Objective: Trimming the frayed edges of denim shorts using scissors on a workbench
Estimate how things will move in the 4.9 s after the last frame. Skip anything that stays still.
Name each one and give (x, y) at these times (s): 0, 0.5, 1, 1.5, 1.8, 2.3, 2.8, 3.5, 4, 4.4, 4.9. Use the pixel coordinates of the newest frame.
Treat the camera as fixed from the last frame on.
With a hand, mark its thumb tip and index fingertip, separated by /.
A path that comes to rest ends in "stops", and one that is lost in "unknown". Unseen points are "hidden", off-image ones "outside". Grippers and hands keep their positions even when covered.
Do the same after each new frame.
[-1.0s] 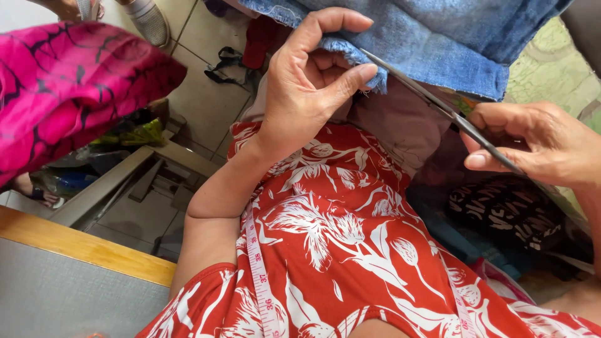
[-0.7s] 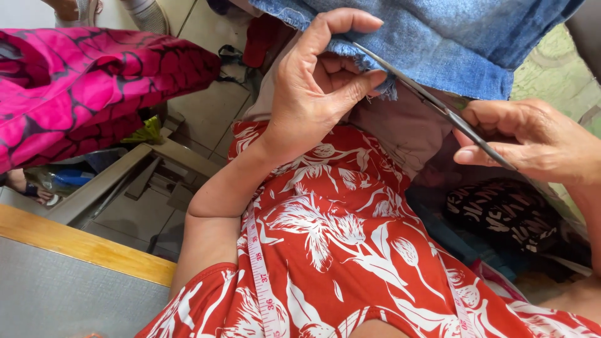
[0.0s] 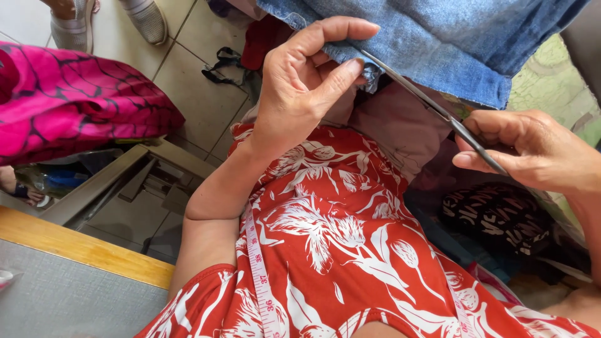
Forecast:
metal tailor scissors: (452, 121) (449, 117) (447, 117) (429, 112) (426, 115) (417, 114) (409, 113) (484, 116) (448, 147) (406, 133) (401, 136)
blue denim shorts: (446, 39) (444, 37) (439, 36) (439, 28) (437, 26) (431, 19) (423, 15) (488, 9) (511, 22) (478, 39) (462, 44)
left hand: (360, 60)/(370, 31) (362, 62)/(361, 26) (362, 70)/(351, 24) (366, 81)/(349, 11) (342, 60)/(336, 12) (344, 74)/(321, 5) (336, 71)/outside (359, 28)/outside outside (335, 20)/outside (373, 69)/(339, 1)
right hand: (456, 160)/(478, 162) (456, 159)/(476, 158) (452, 161)/(488, 158) (437, 156)/(455, 155) (430, 156)/(455, 161) (424, 159)/(453, 161) (418, 160)/(436, 161) (471, 185)/(485, 185) (428, 173)/(442, 173) (399, 173)/(417, 177) (402, 178)/(407, 179)

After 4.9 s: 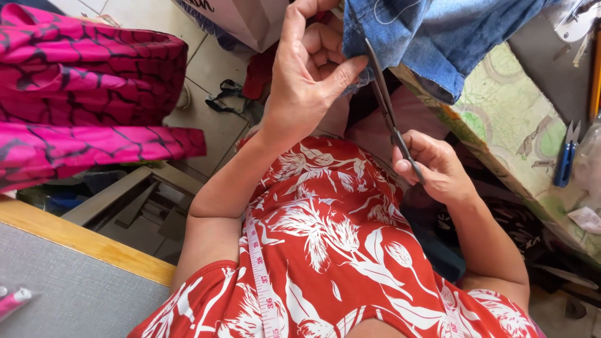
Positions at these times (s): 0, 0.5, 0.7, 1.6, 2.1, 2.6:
metal tailor scissors: (393, 127) (394, 123) (394, 126) (394, 114) (391, 110) (390, 104)
blue denim shorts: (434, 34) (429, 35) (430, 32) (446, 22) (441, 23) (440, 21)
left hand: (366, 60)/(337, 5) (367, 64)/(340, 15) (367, 67)/(344, 25) (361, 53)/(355, 24) (357, 59)/(352, 27) (358, 64)/(354, 37)
right hand: (396, 163)/(401, 167) (399, 162)/(403, 162) (394, 165)/(408, 165) (392, 153)/(405, 156) (389, 151)/(407, 152) (384, 142)/(410, 142)

